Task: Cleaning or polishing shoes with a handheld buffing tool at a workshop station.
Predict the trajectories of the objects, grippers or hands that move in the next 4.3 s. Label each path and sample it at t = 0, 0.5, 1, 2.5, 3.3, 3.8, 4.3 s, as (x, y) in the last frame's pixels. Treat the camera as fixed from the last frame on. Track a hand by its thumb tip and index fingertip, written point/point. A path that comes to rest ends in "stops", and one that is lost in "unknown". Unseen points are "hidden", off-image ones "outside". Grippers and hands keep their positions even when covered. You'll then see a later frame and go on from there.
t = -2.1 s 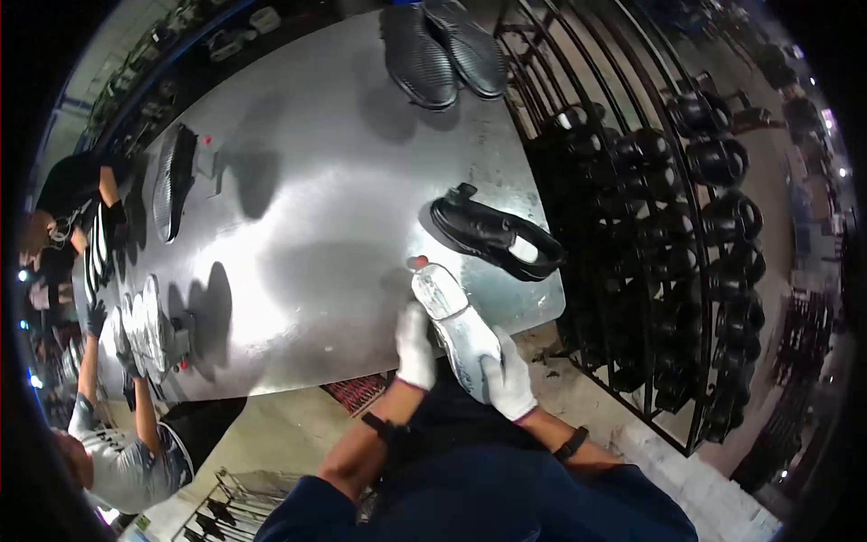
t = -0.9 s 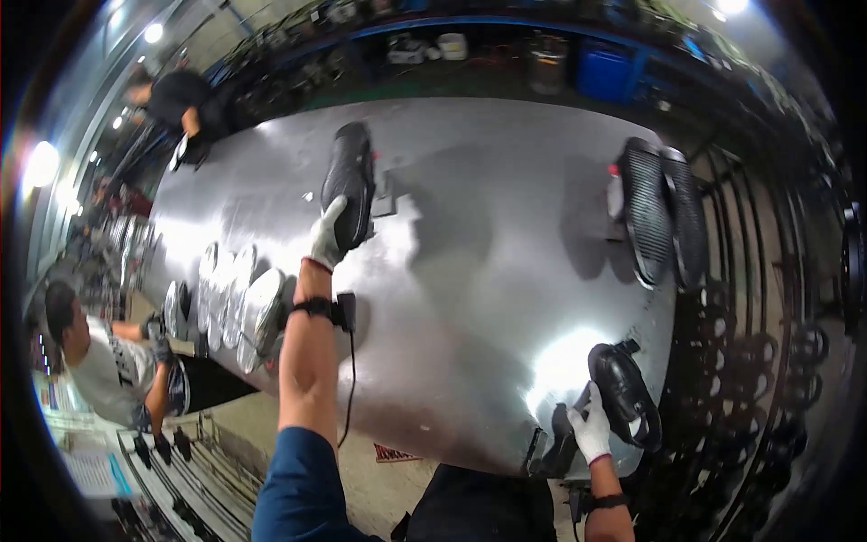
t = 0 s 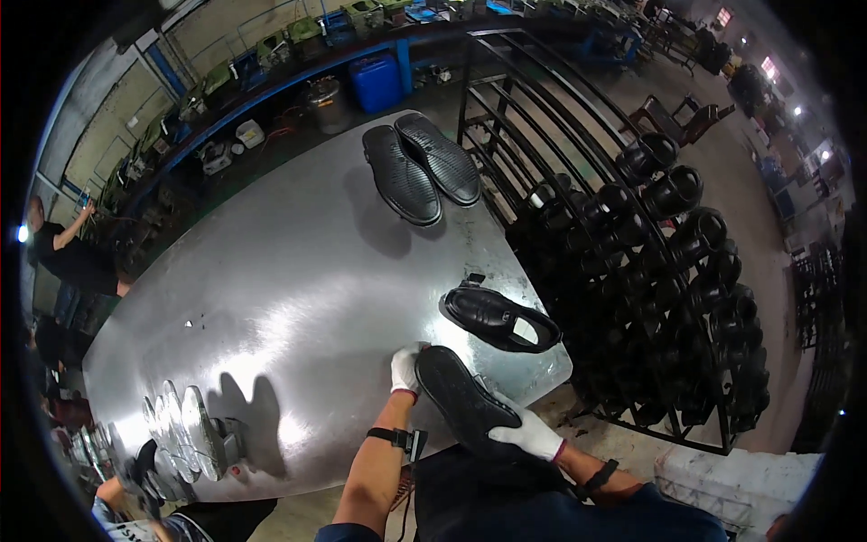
black leather loafer: (499, 318) (499, 318) (499, 318) (475, 292) (584, 178) stops
black leather loafer: (469, 402) (481, 439) (508, 356) (450, 324) (550, 154) stops
black leather loafer: (440, 157) (440, 157) (440, 157) (440, 157) (440, 157) (458, 250) (468, 403)
silver metal shoe last: hidden (456, 395) (481, 410) (228, 452) (208, 434) stops
left hand: (429, 351)/(427, 347) (429, 376)/(423, 359) (420, 329)/(422, 317) (301, 505)/(317, 488) (357, 387)/(361, 385) (416, 358)/(402, 343) (432, 353)/(428, 348)
right hand: (489, 434)/(493, 395) (474, 460)/(477, 430) (543, 385)/(587, 353) (481, 328)/(487, 334) (465, 160)/(469, 161) (461, 278)/(462, 274) (489, 436)/(493, 400)

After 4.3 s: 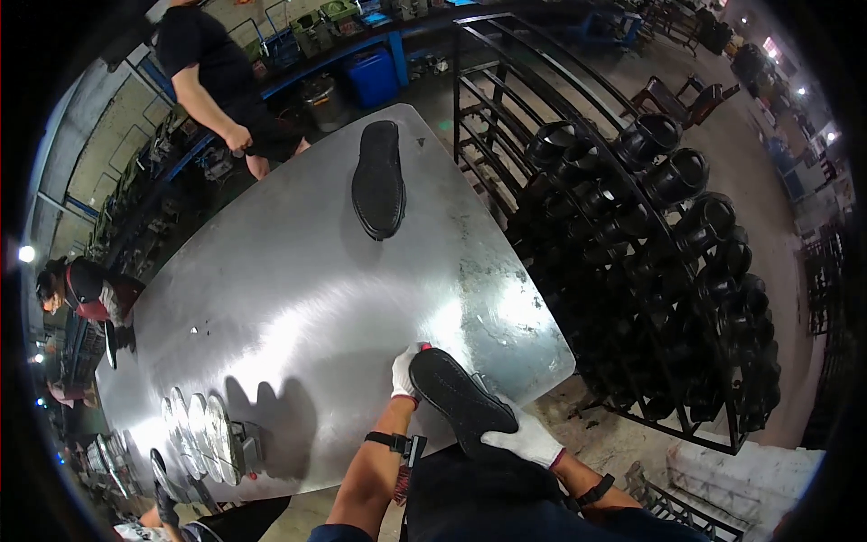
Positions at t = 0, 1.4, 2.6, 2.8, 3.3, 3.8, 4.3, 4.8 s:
black leather loafer: (465, 402) (487, 324) (487, 324) (487, 324) (487, 324) (487, 324) (487, 324) (485, 279)
black leather loafer: (378, 179) (378, 179) (441, 381) (461, 408) (465, 436) (516, 463) (458, 332) (456, 296)
silver metal shoe last: hidden (444, 390) (235, 430) stops
silver metal shoe last: hidden hidden hidden hidden hidden (489, 434) (481, 407) (495, 393)
left hand: (430, 351)/(426, 346) (443, 376)/(441, 361) (393, 337)/(396, 335) (420, 357)/(421, 353) (417, 337)/(422, 325) (470, 434)/(466, 418) (418, 341)/(424, 342) (452, 377)/(460, 363)
right hand: (483, 440)/(489, 400) (474, 383)/(469, 364) (465, 416)/(463, 381) (484, 444)/(491, 401) (415, 384)/(427, 351) (532, 494)/(531, 476) (519, 387)/(532, 351) (481, 318)/(493, 321)

